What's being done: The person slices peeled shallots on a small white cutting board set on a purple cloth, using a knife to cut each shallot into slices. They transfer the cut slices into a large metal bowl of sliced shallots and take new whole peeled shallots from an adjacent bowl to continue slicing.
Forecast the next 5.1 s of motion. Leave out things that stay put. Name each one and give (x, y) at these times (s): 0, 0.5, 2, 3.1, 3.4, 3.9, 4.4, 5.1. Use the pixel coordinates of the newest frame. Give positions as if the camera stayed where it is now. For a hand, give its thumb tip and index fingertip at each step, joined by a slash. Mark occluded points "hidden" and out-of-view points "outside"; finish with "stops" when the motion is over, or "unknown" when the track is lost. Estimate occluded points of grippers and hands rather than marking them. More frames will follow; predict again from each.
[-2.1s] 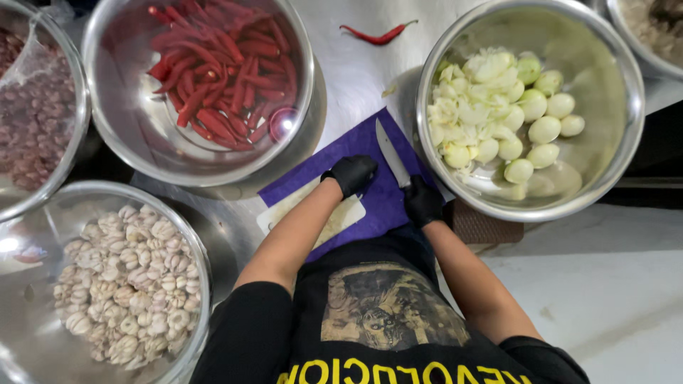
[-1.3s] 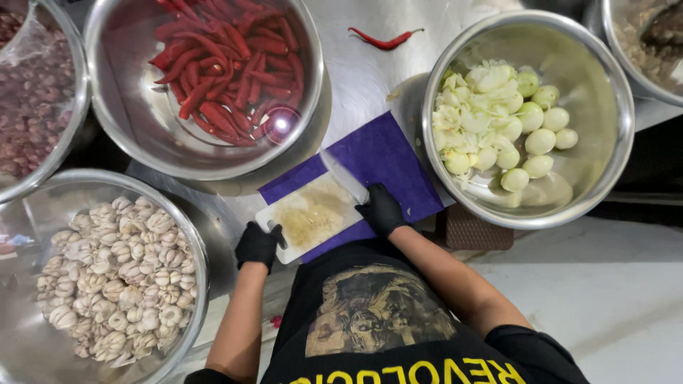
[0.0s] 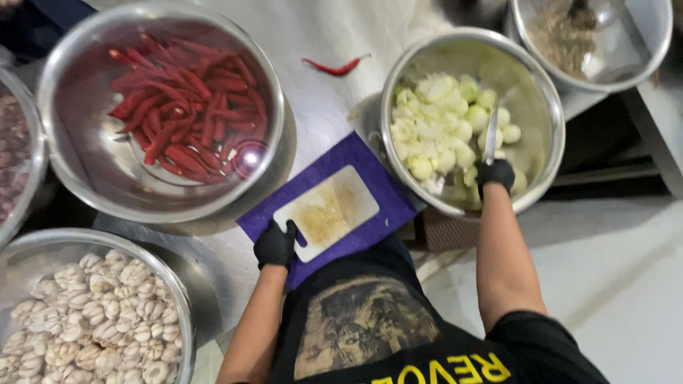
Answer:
kitchen knife: (491, 141) (508, 138) (346, 171) (354, 193) (347, 199) (347, 209) (339, 209) (338, 209)
peeled pale shallot: (472, 177) hidden (332, 211) (345, 207) (343, 212) (339, 217) (337, 212) (348, 201)
left hand: (294, 217)/(279, 220) (294, 218)/(281, 220) (346, 214)/(333, 202) (353, 214)/(337, 201) (346, 210)/(331, 210) (342, 210)/(328, 212) (340, 216)/(329, 217) (335, 216)/(330, 206)
right hand: (469, 158)/(481, 166) (480, 154)/(496, 149) (350, 210)/(357, 205) (358, 217)/(366, 209) (355, 222)/(362, 215) (366, 234)/(370, 227) (359, 235)/(367, 230) (352, 231)/(358, 225)

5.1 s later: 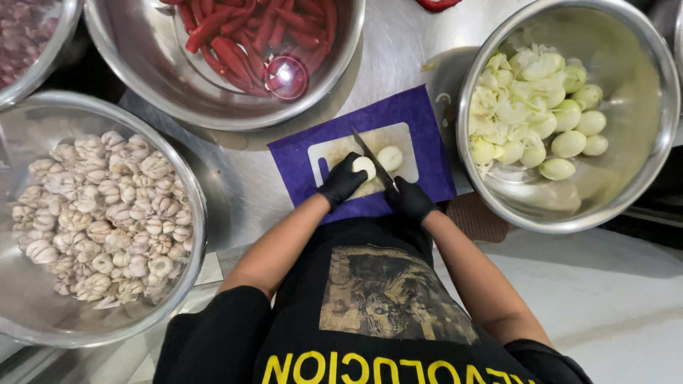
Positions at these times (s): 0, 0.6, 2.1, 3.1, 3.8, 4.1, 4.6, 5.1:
kitchen knife: (375, 163) (381, 132) (387, 183) (380, 176) (385, 179) (386, 183) (392, 174) (394, 176)
peeled pale shallot: (390, 159) (377, 164) (375, 176) stops
pale shallot half: (363, 167) (297, 160) stops
left hand: (371, 170)/(368, 157) (362, 185)/(353, 154) (380, 183)/(378, 166) (376, 183)/(374, 170) (378, 184)/(375, 174) (379, 184)/(377, 174) (518, 262)/(529, 240) (435, 242)/(436, 219)
right hand: (382, 190)/(389, 186) (372, 161)/(381, 151) (393, 209)/(402, 208) (377, 216)/(399, 198) (390, 209)/(402, 206) (387, 217)/(403, 209) (391, 205)/(399, 203) (402, 208)/(411, 202)

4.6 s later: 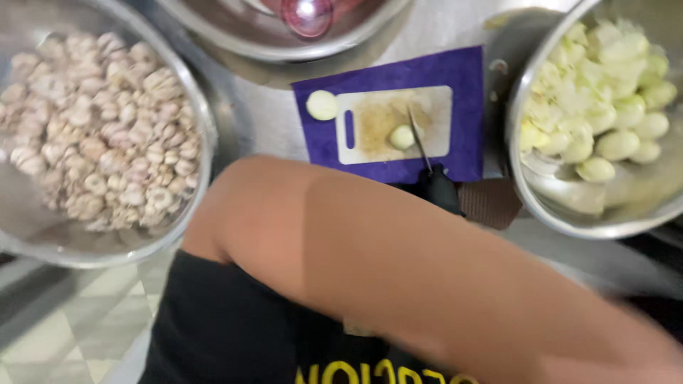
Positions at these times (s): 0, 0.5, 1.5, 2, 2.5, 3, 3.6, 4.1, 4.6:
kitchen knife: (418, 140) (419, 142) (414, 142) (412, 141) (412, 136) (408, 147) (404, 138) (400, 151) (408, 155)
peeled pale shallot: (402, 137) (402, 137) (413, 130) stops
left hand: (561, 264)/(582, 244) (480, 228)/(489, 203) (401, 142)/(405, 128) (402, 142)/(408, 127) (400, 141)/(403, 130) (401, 138)/(402, 129) (398, 140)/(399, 131) (396, 139)/(396, 133) (401, 142)/(398, 130)
right hand: (410, 173)/(419, 172) (421, 178)/(432, 174) (397, 180)/(422, 169) (408, 173)/(424, 166) (411, 171)/(420, 169) (406, 173)/(419, 166) (403, 177)/(414, 172) (404, 178)/(413, 176) (407, 183)/(422, 180)

